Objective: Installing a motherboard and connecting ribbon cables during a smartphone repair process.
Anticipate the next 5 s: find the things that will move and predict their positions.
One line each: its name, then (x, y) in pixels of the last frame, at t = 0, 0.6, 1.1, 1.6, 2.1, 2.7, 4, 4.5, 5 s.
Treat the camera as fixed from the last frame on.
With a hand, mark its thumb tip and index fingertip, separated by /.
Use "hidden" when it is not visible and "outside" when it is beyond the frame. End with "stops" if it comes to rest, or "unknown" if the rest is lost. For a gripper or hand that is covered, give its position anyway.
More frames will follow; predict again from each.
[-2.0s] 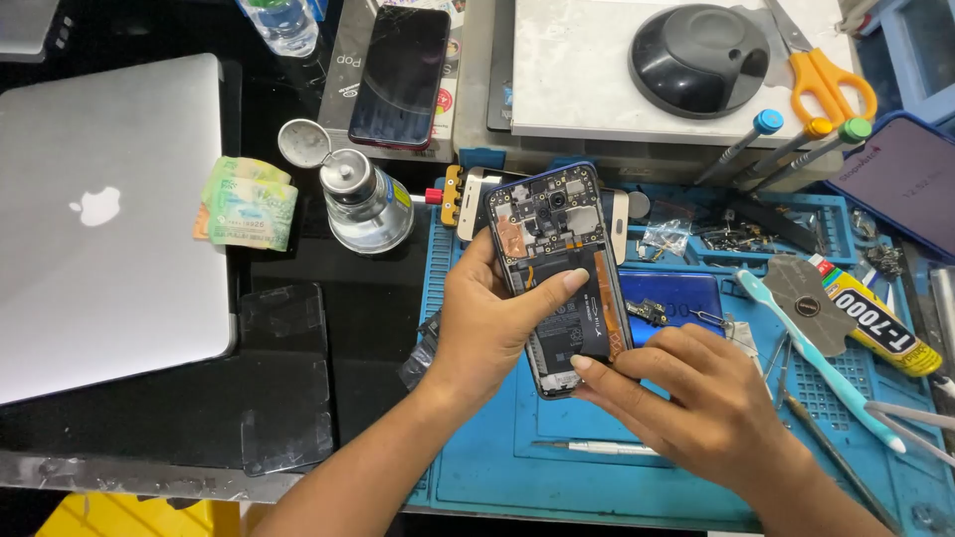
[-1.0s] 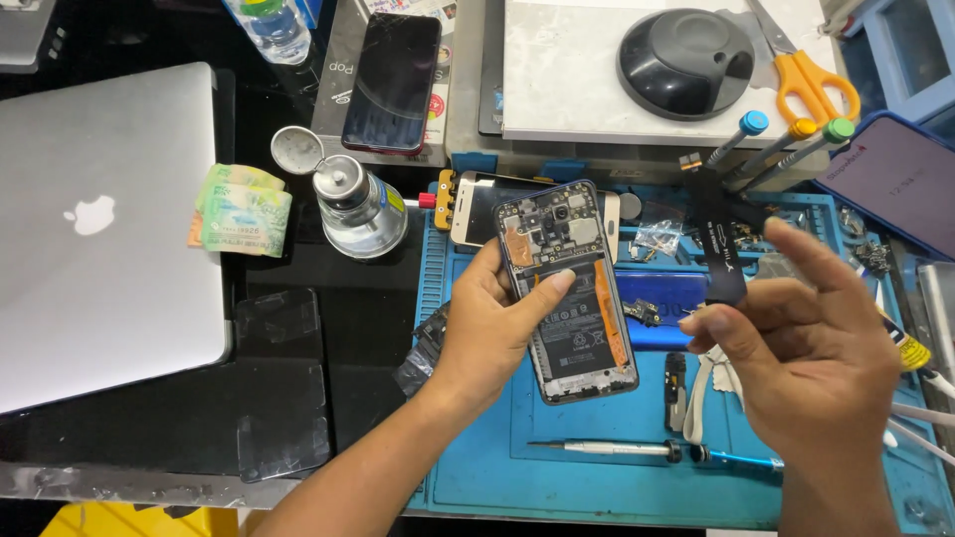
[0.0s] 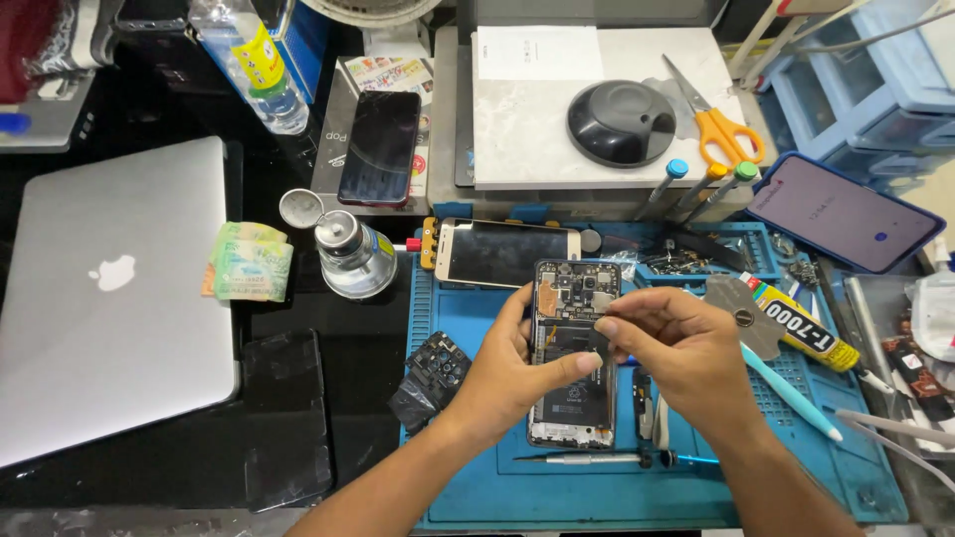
opened smartphone with exposed battery: (575, 354) (577, 355) (582, 355) (587, 354) (589, 355) (591, 354) (590, 365) (588, 362) (587, 371)
black flex ribbon cable: (592, 362) (587, 376) (588, 377) (589, 376) (592, 376) (594, 377) (601, 390) stops
left hand: (593, 356)/(568, 285) (599, 360)/(557, 277) (602, 368)/(564, 277) (599, 367)/(569, 278) (599, 369)/(569, 278) (604, 372)/(572, 279) (609, 371)/(585, 289) (603, 369)/(591, 311) (592, 348)/(601, 316)
right hand: (604, 329)/(606, 311) (624, 317)/(641, 262) (603, 331)/(591, 305) (605, 332)/(592, 301) (607, 338)/(595, 305) (612, 336)/(596, 309) (613, 329)/(595, 310) stops

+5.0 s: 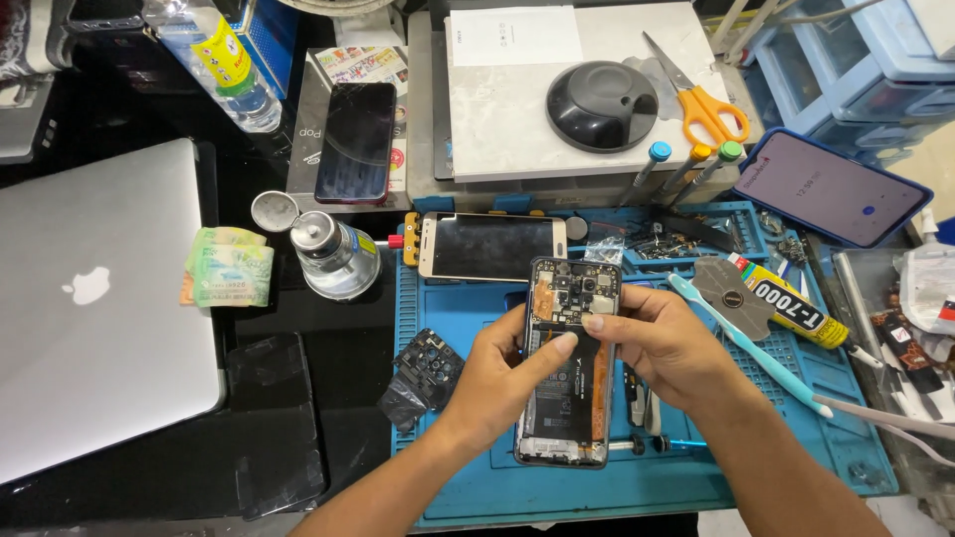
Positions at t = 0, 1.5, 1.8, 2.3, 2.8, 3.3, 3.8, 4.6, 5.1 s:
opened smartphone with exposed battery: (569, 361) (463, 295) (459, 293) (455, 294) (458, 295) (473, 306) (482, 314) (497, 278) (525, 262)
black flex ribbon cable: (580, 382) (482, 311) (478, 309) (475, 311) (478, 312) (492, 324) (502, 333) (522, 277) (548, 255)
small circuit board with antenna wire: hidden hidden (590, 324) (590, 324) (590, 324) (589, 320) (592, 311) (636, 279) (621, 273)
left hand: (570, 338)/(580, 306) (423, 234)/(445, 249) (417, 231)/(439, 244) (412, 240)/(436, 235) (415, 242)/(439, 236) (441, 238)/(465, 258) (449, 256)/(474, 268) (489, 280)/(471, 251) (452, 279)/(473, 264)
right hand: (591, 319)/(571, 305) (558, 375)/(552, 366) (529, 394)/(524, 385) (590, 324)/(592, 306) (645, 283)/(642, 271) (608, 330)/(603, 306) (606, 324)/(592, 300) (647, 294)/(638, 274) (631, 289)/(611, 273)

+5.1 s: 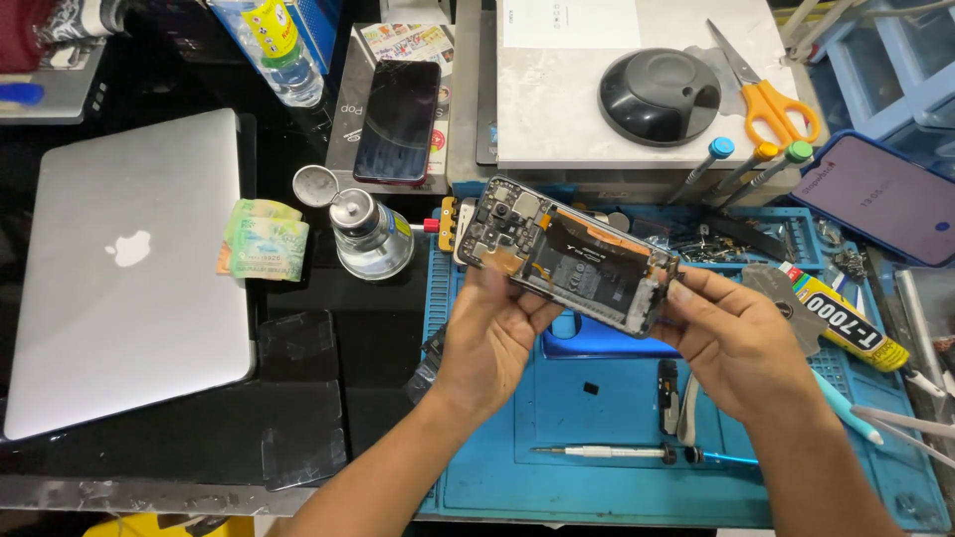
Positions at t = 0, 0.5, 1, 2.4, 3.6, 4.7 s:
opened smartphone with exposed battery: (567, 257) (613, 397) (581, 397) (577, 385) stops
black flex ribbon cable: (592, 251) (614, 368) (583, 373) (578, 363) (587, 364) (586, 363)
small circuit board with antenna wire: (667, 274) (667, 308) (676, 293) (719, 277) (720, 268) (688, 288)
left hand: (494, 269)/(514, 255) (566, 286)/(612, 328) (600, 324)/(588, 352) (584, 314)/(585, 331) (589, 318)/(594, 334) (590, 319)/(593, 336)
right hand: (676, 292)/(655, 274) (681, 319)/(662, 308) (683, 304)/(664, 294) (738, 274)/(738, 252) (727, 283)/(732, 242) (695, 302)/(690, 250)

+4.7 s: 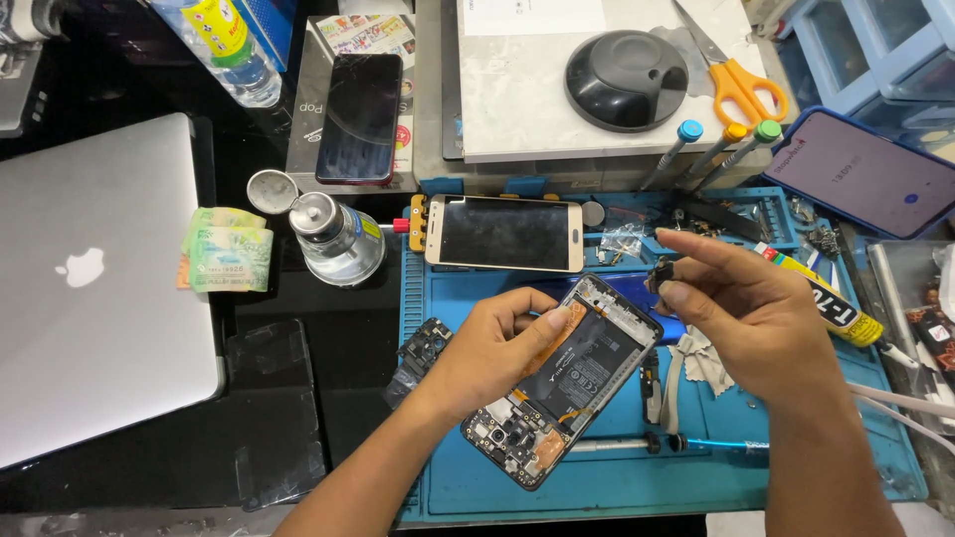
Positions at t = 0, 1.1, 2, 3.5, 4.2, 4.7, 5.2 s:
opened smartphone with exposed battery: (563, 382) (562, 381) (563, 381) (556, 366) (593, 380) (585, 398) (577, 401)
black flex ribbon cable: (564, 359) (564, 360) (564, 360) (560, 344) (590, 357) (579, 377) (571, 381)
small circuit board with antenna wire: (662, 277) (643, 288) (629, 297) (595, 281) (607, 288) (590, 310) (584, 315)
left hand: (565, 315)/(570, 332) (569, 315)/(571, 334) (569, 316)/(574, 333) (557, 299)/(568, 316) (573, 317)/(579, 324) (556, 303)/(562, 285) (557, 305)/(569, 295)
right hand: (670, 292)/(663, 238) (656, 318)/(650, 255) (652, 325)/(648, 289) (623, 306)/(615, 289) (642, 296)/(618, 266) (619, 314)/(595, 286) (606, 321)/(582, 294)

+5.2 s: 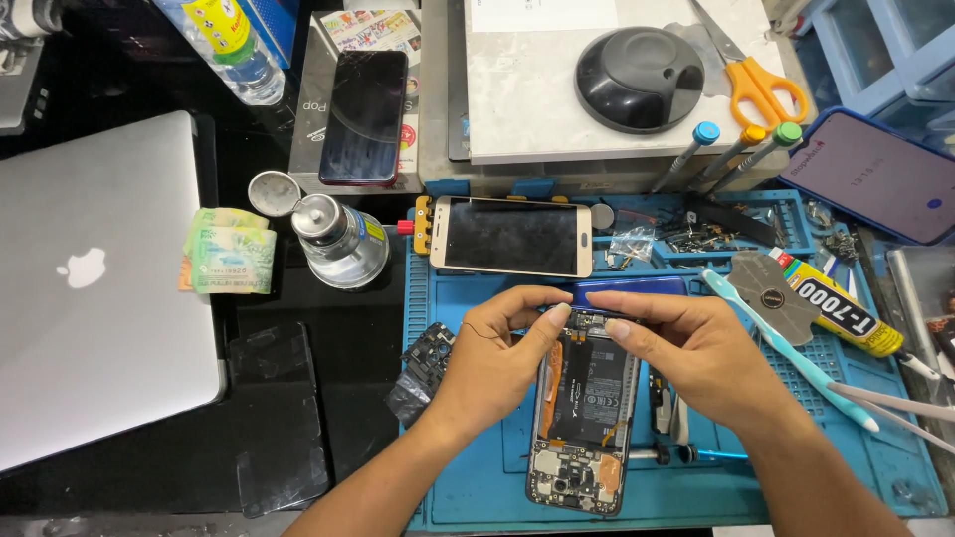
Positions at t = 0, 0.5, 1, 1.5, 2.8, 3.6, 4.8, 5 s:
opened smartphone with exposed battery: (583, 410) (582, 412) (579, 417) (577, 418) (574, 422) (568, 418) (582, 382) (581, 381)
black flex ribbon cable: (577, 389) (576, 393) (573, 397) (571, 399) (569, 401) (565, 397) (584, 364) (583, 365)
small circuit board with antenna wire: (591, 322) (589, 326) (587, 330) (586, 331) (589, 333) (584, 333) (610, 300) (610, 299)
left hand: (564, 312)/(576, 301) (571, 315)/(581, 298) (566, 312)/(574, 302) (566, 314)/(574, 305) (569, 317)/(571, 302) (568, 314)/(574, 320) (582, 325)/(599, 348) (582, 326)/(599, 345)
right hand: (614, 328)/(590, 299) (607, 334)/(592, 302) (608, 338)/(595, 306) (605, 336)/(593, 306) (610, 338)/(594, 307) (600, 340)/(586, 316) (632, 320)/(629, 287) (636, 324)/(632, 294)

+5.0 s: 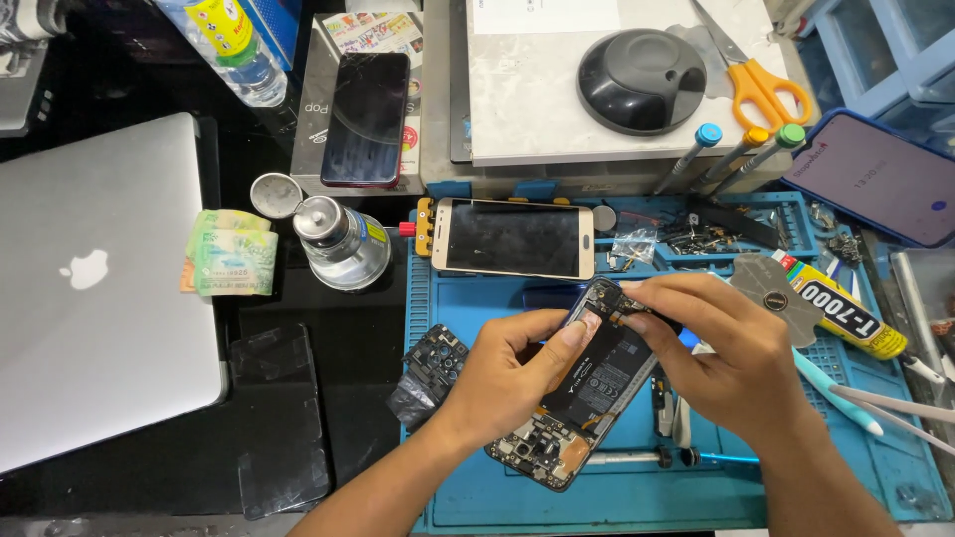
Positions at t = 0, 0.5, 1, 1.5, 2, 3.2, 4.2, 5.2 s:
opened smartphone with exposed battery: (583, 383) (580, 398) (582, 393) (585, 397) (583, 403) (556, 307) (624, 273) (582, 331)
black flex ribbon cable: (585, 367) (586, 383) (585, 380) (587, 384) (583, 379) (543, 305) (614, 284) (596, 353)
small circuit board with antenna wire: (612, 301) (622, 323) (621, 314) (621, 316) (603, 313) (489, 248) (539, 310) (596, 423)
left hand: (584, 328)/(601, 347) (600, 342)/(599, 377) (595, 343)/(603, 368) (596, 341)/(609, 363) (581, 330)/(605, 313) (505, 279)/(505, 264) (424, 282)/(561, 249) (595, 342)/(584, 293)
right hand: (638, 326)/(634, 296) (650, 341)/(623, 313) (639, 332)/(632, 293) (643, 335)/(634, 288) (633, 331)/(627, 301) (604, 357)/(612, 332) (729, 266)/(761, 199) (628, 313)/(627, 295)

